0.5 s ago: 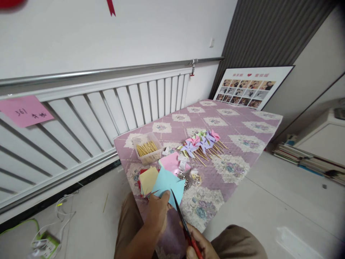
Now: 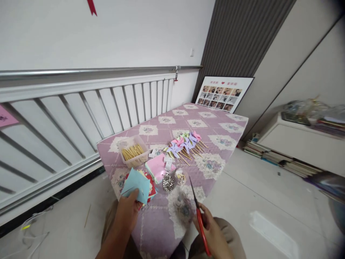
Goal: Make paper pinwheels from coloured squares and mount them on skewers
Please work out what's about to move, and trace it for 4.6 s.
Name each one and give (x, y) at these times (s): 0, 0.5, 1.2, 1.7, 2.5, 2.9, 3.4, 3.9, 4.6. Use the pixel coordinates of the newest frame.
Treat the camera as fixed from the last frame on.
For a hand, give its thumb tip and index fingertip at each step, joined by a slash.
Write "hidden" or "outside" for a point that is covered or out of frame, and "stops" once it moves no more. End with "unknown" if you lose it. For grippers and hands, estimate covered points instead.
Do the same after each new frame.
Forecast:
light blue paper square: (136, 186) (149, 194) (150, 185) (152, 188) (156, 193) (156, 193) (157, 192) (157, 193) (162, 200)
red-handled scissors: (198, 212) (195, 182) stops
left hand: (139, 188)/(139, 187) (149, 193)/(145, 193) (147, 184)/(147, 182) unknown
right hand: (193, 215)/(193, 203) (197, 188)/(196, 180) (171, 197)/(171, 187) (167, 204)/(172, 190) (163, 205)/(160, 208) (162, 199)/(164, 207) (163, 199)/(165, 206) (163, 199)/(166, 208) (167, 196)/(165, 190)

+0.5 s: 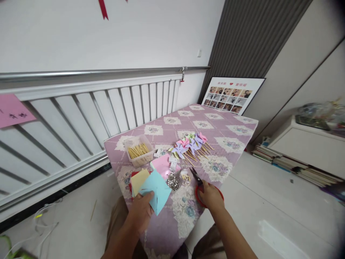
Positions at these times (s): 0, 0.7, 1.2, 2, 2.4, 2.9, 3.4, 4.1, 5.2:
light blue paper square: (155, 191) (156, 183) (158, 186) (162, 191) (162, 191) (163, 191) (163, 192) (168, 198) (169, 197)
left hand: (156, 190)/(152, 191) (153, 182)/(154, 180) unknown
right hand: (202, 189)/(202, 182) (177, 196)/(176, 187) (173, 203)/(178, 189) (169, 203)/(166, 206) (168, 198)/(170, 205) (169, 198)/(171, 205) (169, 198)/(171, 206) (174, 194)/(171, 189) (168, 197)/(171, 188)

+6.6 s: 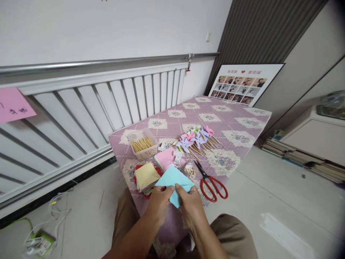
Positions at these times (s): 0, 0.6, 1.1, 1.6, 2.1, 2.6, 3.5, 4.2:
light blue paper square: (174, 183) (170, 179) (172, 182) (173, 182) (173, 183) (173, 183) (179, 195) (178, 187)
left hand: (177, 185)/(175, 186) (171, 179)/(171, 178) (174, 184)/(174, 182) (174, 186)/(173, 190) (174, 188)/(172, 193) (174, 188)/(170, 195) (170, 196)/(168, 196) (171, 188)/(170, 187)
right hand: (176, 182)/(179, 178) (182, 201)/(178, 191) (179, 198)/(175, 195) (179, 190)/(179, 198) (178, 189)/(180, 198) (177, 191)/(180, 200) (178, 194)/(175, 189) (175, 189)/(175, 191)

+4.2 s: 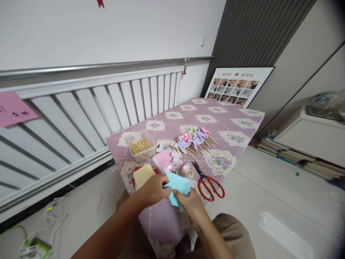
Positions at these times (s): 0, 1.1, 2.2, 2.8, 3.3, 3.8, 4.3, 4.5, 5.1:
light blue paper square: (176, 187) (175, 182) (170, 181) (173, 181) (172, 181) (167, 178) (170, 189) (172, 191) (172, 188)
left hand: (169, 188)/(168, 187) (174, 182)/(174, 184) (171, 181)/(170, 181) (173, 182)/(174, 182) (172, 182)/(172, 186) (165, 178)/(163, 184) (167, 187)/(166, 190) stops
right hand: (173, 189)/(173, 192) (178, 184)/(176, 182) (177, 191)/(175, 194) (177, 186)/(178, 194) (176, 186)/(178, 195) (192, 181)/(191, 180) (185, 195)/(180, 190) (184, 197)/(180, 197) (177, 190)/(177, 195)

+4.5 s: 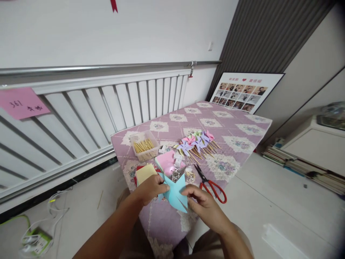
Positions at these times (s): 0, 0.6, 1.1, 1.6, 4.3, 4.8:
right hand: (186, 198)/(182, 198) (179, 190)/(179, 196) stops

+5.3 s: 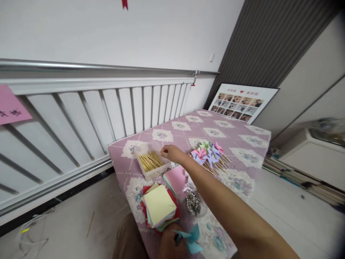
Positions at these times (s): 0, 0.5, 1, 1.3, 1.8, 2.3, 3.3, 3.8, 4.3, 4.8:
light blue paper square: (189, 238) (190, 243) (190, 242) (190, 242) (186, 236) (202, 243) (199, 241) (207, 250) (209, 253) (210, 257)
left hand: (184, 240)/(185, 242) (183, 241)/(186, 245) (183, 240)/(185, 244) (183, 241)/(186, 244) (183, 237)/(183, 240) (201, 242)/(198, 242) (197, 243)/(195, 254) (204, 254)/outside (207, 255)/outside outside
right hand: (161, 154)/(162, 153) (193, 195)/(194, 194) unknown

